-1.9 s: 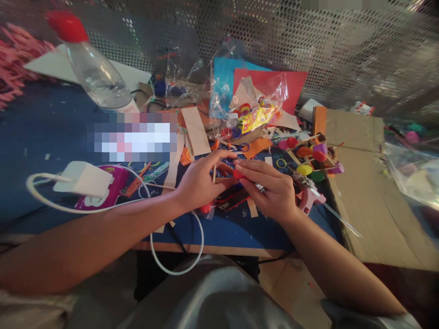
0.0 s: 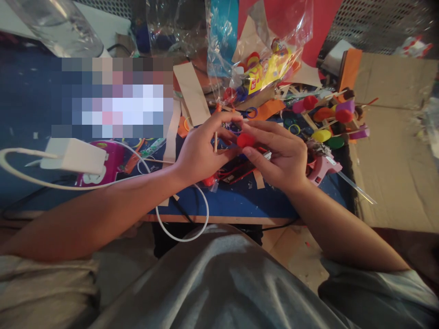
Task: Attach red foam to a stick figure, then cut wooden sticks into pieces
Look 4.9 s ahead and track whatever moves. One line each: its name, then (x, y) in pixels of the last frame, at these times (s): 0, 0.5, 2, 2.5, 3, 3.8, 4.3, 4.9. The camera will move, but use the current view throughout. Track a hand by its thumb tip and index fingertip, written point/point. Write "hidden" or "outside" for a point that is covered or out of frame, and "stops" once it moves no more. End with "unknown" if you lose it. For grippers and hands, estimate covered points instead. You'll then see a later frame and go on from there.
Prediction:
right hand: (243, 150)/(235, 130) (242, 151)/(233, 137) (255, 143)/(243, 129) (249, 147)/(241, 135) (242, 143)/(236, 132) (234, 152)/(234, 133) stops

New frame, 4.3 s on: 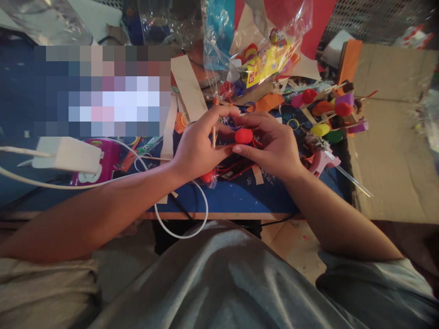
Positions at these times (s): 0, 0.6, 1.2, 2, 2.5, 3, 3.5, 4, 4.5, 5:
right hand: (230, 151)/(231, 125) (229, 148)/(231, 133) (230, 147)/(230, 131) (227, 149)/(229, 129) (226, 149)/(229, 136) (234, 151)/(235, 134) (234, 151)/(233, 129) (228, 152)/(231, 135) (236, 142)/(229, 131) (235, 142)/(228, 131)

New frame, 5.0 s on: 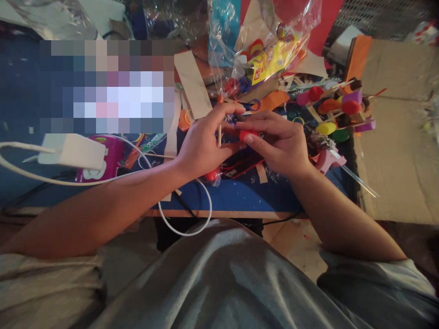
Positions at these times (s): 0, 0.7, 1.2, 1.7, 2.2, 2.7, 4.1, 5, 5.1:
wooden stick figure with coloured foam ends: (233, 138) (234, 139) (233, 135) (233, 130) (239, 121) (229, 123) (226, 132) stops
lump of red foam clay: (212, 175) (212, 175) (212, 175) (212, 175) (212, 175) (212, 175) (231, 186) (240, 194) (241, 193)
small clear plastic wrapper: (215, 176) (215, 176) (215, 176) (215, 176) (215, 176) (215, 176) (233, 186) (240, 193) (241, 192)
left hand: (238, 144)/(245, 114) (241, 146)/(242, 112) (237, 144)/(237, 109) (229, 148)/(228, 91) (226, 140)/(226, 91) (212, 108)/(210, 48) (225, 194)/(227, 184) (240, 201)/(233, 201) (240, 202)/(234, 203)
right hand: (241, 139)/(234, 128) (259, 139)/(243, 106) (246, 152)/(240, 120) (248, 142)/(248, 111) (252, 133)/(255, 107) (240, 139)/(238, 115) (243, 203)/(241, 193) (249, 214)/(249, 195) (245, 215)/(244, 192)

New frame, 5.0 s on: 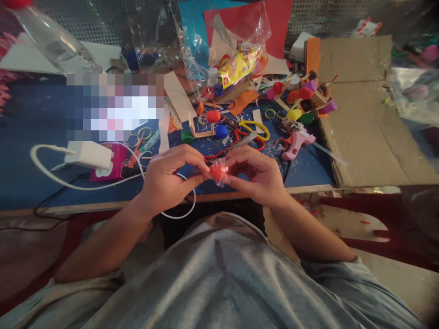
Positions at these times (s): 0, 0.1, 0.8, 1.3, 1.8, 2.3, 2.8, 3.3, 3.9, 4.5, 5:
lump of red foam clay: (218, 172) (219, 171) (235, 172) (251, 153) (257, 172) (276, 128) (306, 54) (263, 90) (227, 120) (214, 109) (228, 108)
small clear plastic wrapper: (219, 173) (220, 172) (223, 172) (221, 169) (231, 164) (241, 119) hidden hidden hidden hidden hidden
left hand: (215, 175)/(208, 173) (215, 175)/(208, 174) (220, 176)/(208, 176) (217, 173)/(207, 175) (223, 168)/(219, 168) (224, 140)/(227, 109) (204, 136)/(172, 80) (190, 141)/(191, 132) (194, 145)/(192, 138) (195, 151)/(190, 142) (208, 149)/(198, 143)
right hand: (220, 181)/(222, 168) (218, 182)/(217, 167) (241, 178)/(233, 154) (256, 153)/(246, 147) (258, 169)/(252, 151) (273, 118)/(265, 109) (286, 66)/(299, 42) unknown

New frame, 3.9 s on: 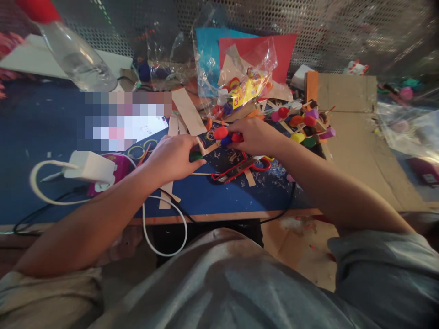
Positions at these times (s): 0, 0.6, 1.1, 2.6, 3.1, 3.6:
wooden stick figure with coloured foam ends: (211, 143) (206, 140) (209, 140) (215, 131) stops
lump of red foam clay: (237, 138) (224, 126) (243, 131) (199, 201) (214, 221) (227, 240)
left hand: (202, 161)/(199, 153) (202, 167)/(198, 157) (216, 165)/(206, 159) (197, 158)/(226, 123) unknown
right hand: (229, 145)/(221, 139) (219, 136)/(210, 125) (234, 145)/(230, 129) (211, 224)/(187, 214) outside/(208, 238) outside/(166, 211)

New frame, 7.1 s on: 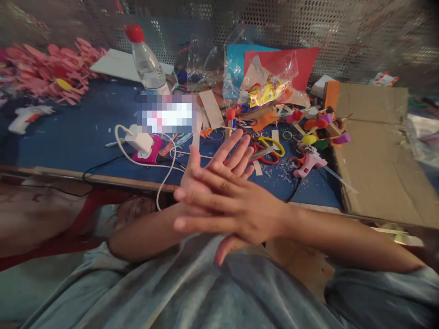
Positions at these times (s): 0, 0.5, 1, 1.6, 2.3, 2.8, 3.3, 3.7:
lump of red foam clay: hidden (223, 209) (253, 148) (233, 147) (232, 147) (232, 149) (231, 147) (233, 144)
left hand: (235, 144)/(249, 129) (189, 139)/(236, 136) (228, 129)/(242, 150) (240, 151)/(238, 152) (234, 153)/(238, 148) (234, 156)/(237, 145) (235, 157)/(235, 146) (234, 151)/(236, 142)
right hand: (201, 268)/(168, 221) (204, 236)/(175, 231) (236, 167)/(255, 120) (227, 160)/(224, 134) (229, 157)/(226, 140) (228, 158)/(225, 143) (228, 156)/(225, 143) (229, 154)/(228, 138)

